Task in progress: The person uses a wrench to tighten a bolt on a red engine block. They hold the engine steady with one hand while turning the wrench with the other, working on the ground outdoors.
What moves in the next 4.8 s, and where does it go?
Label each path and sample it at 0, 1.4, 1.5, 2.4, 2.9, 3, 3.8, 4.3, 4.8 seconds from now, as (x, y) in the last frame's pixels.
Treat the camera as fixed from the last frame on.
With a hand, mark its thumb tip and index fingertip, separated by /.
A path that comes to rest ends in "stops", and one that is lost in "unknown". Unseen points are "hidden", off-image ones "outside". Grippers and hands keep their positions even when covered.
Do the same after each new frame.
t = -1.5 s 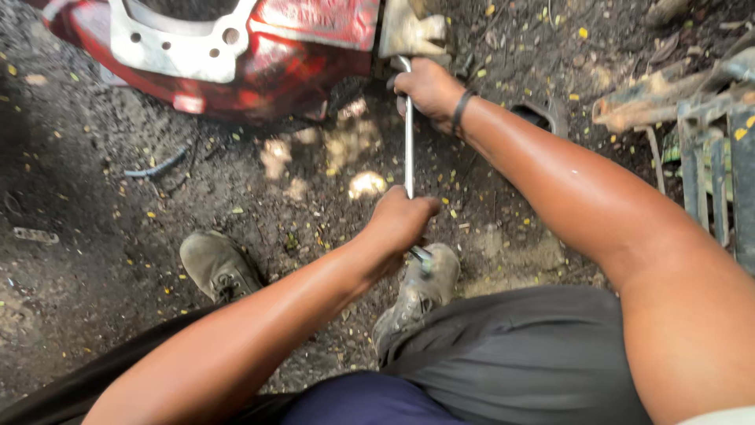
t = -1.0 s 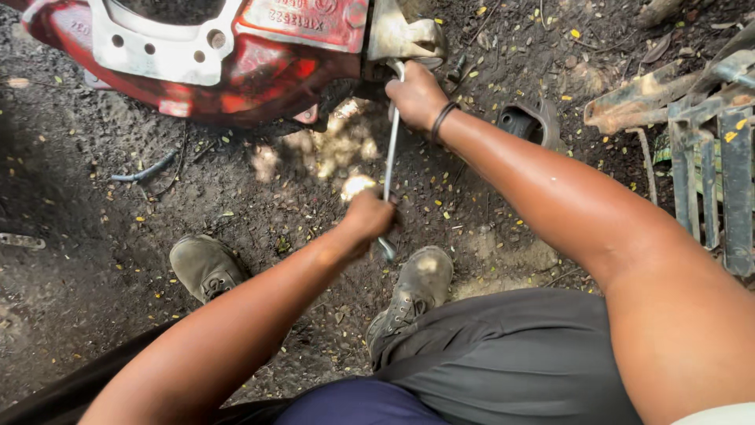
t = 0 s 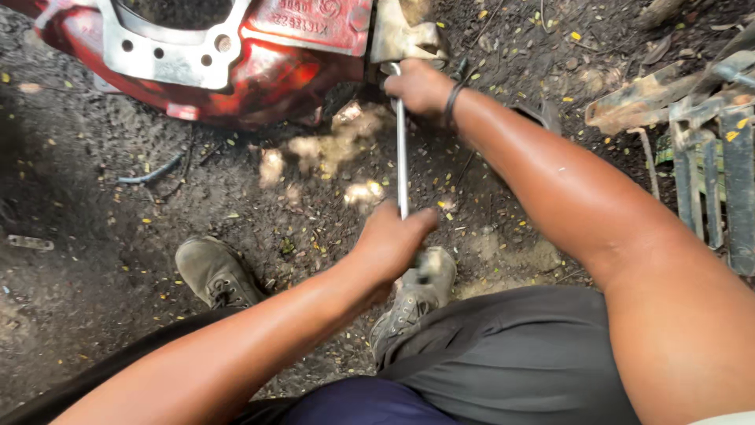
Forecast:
left hand: (422, 221)/(409, 224) (413, 216)/(412, 225) (413, 216)/(412, 224) (427, 222)/(408, 226) (410, 230)/(411, 225) (397, 229)/(396, 223) (435, 214)/(430, 217) (386, 217)/(384, 209) (403, 196)/(396, 199)
right hand: (387, 87)/(394, 99) (400, 110)/(404, 111) (396, 109)/(400, 110) (387, 108)/(395, 116) (400, 112)/(403, 114) (397, 109)/(402, 106) (390, 107)/(392, 114) (391, 110)/(395, 102) (390, 108)/(399, 96)

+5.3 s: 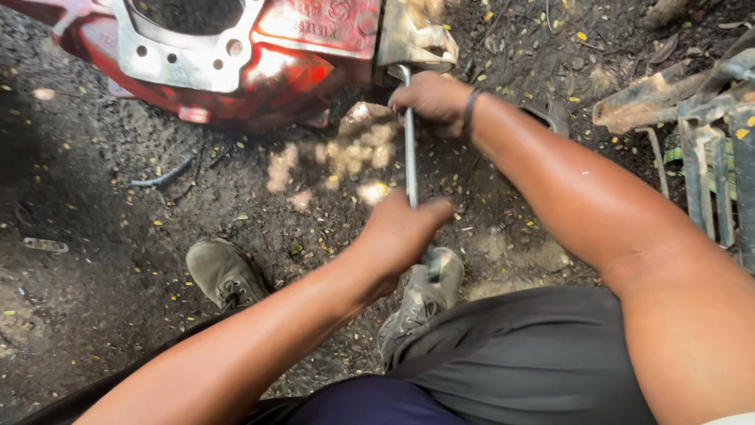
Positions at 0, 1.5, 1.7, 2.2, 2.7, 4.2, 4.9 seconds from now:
long silver offset ring wrench: (410, 163) (412, 164) (421, 165) (428, 176) (404, 151) (417, 162) (400, 141)
left hand: (438, 214)/(422, 219) (452, 220)/(417, 218) (446, 216)/(441, 211) (447, 237)/(448, 234) (407, 202)/(404, 199) (429, 218)/(427, 211) (406, 186)/(402, 185)
right hand: (393, 104)/(398, 112) (395, 104)/(400, 111) (398, 104)/(398, 110) (408, 106)/(408, 113) (398, 108)/(402, 111) (395, 103)/(393, 109) (397, 96)/(403, 98)

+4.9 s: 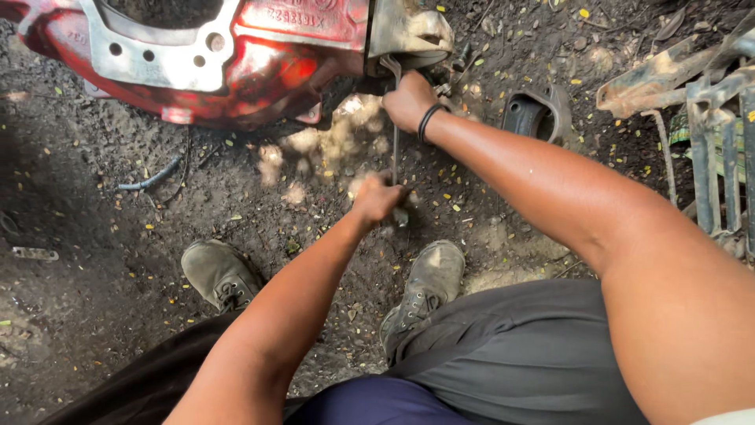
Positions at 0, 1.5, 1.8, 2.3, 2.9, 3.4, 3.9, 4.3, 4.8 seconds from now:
long silver offset ring wrench: (395, 143) (409, 178) (394, 151) (390, 151) (394, 167) (403, 171) (402, 205) (400, 181) (396, 100)
left hand: (403, 189)/(399, 187) (422, 240)/(421, 231) (395, 209)/(390, 201) (404, 186)/(404, 195) (429, 225)/(390, 212) (430, 219)/(428, 216) (407, 238)/(402, 238) (403, 227)/(395, 225) (414, 84)/(410, 101)
right hand: (391, 96)/(397, 98) (385, 119)/(382, 120) (382, 114)/(384, 118) (390, 104)/(395, 102) (388, 123)/(391, 124) (383, 100)/(392, 114) (415, 41)/(425, 16) (417, 38)/(428, 19) (412, 55)/(405, 26)

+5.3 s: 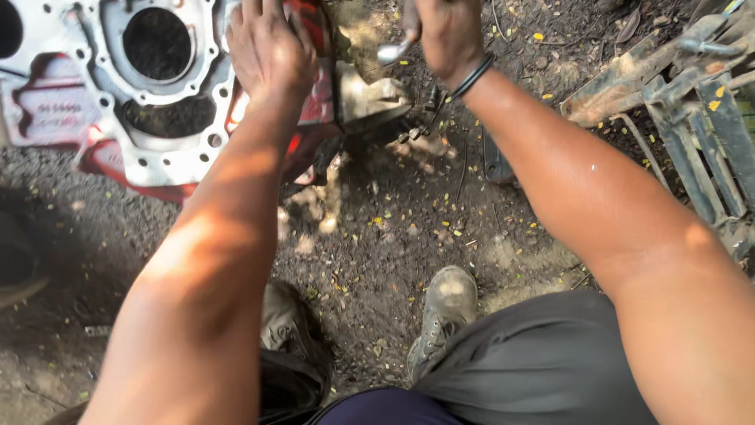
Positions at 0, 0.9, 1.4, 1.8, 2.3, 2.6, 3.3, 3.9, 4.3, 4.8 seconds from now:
long silver offset ring wrench: (380, 105) outside outside outside outside outside outside outside outside outside
left hand: (294, 9)/outside outside outside outside outside outside outside outside outside outside

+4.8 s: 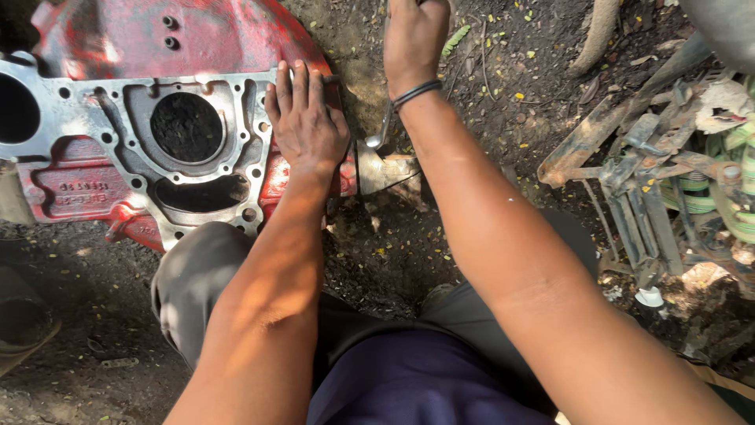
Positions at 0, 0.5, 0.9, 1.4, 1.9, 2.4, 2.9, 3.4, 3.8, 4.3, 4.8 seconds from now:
long silver offset ring wrench: (399, 68) (398, 54) (387, 64) (413, 62) (429, 108) (397, 72) (403, 61) (384, 64) (395, 63) (414, 73) (430, 128)
right hand: outside/(404, 22) outside outside outside (439, 55)/(428, 89) outside/(391, 42) outside/(396, 14) outside outside/(386, 8) (418, 1)/(409, 37) (433, 100)/(418, 119)

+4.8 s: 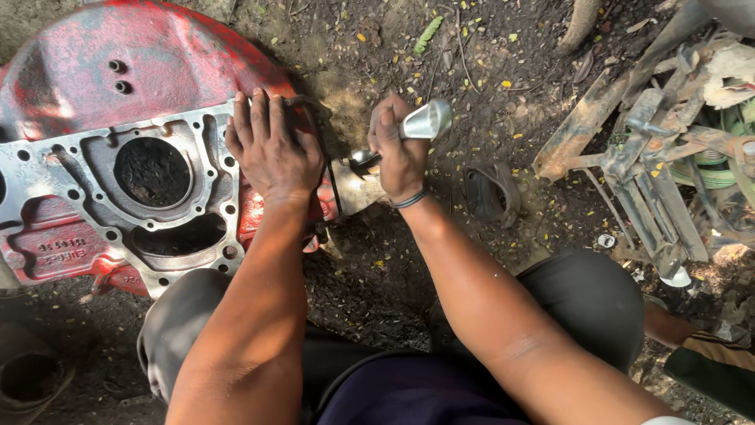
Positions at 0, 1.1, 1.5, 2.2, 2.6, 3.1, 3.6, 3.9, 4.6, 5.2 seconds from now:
long silver offset ring wrench: (392, 139) (383, 123) (338, 75) (340, 67) (366, 70) (389, 145) (396, 155) (357, 65) (353, 78) (387, 175)
right hand: (387, 111)/(379, 130) (370, 84)/(369, 99) (320, 64)/(329, 75) (328, 74)/(337, 92) (345, 63)/(359, 92) (357, 163)/(381, 167) (359, 153)/(375, 160) (340, 34)/(345, 54) (328, 55)/(347, 88) (355, 166)/(378, 172)

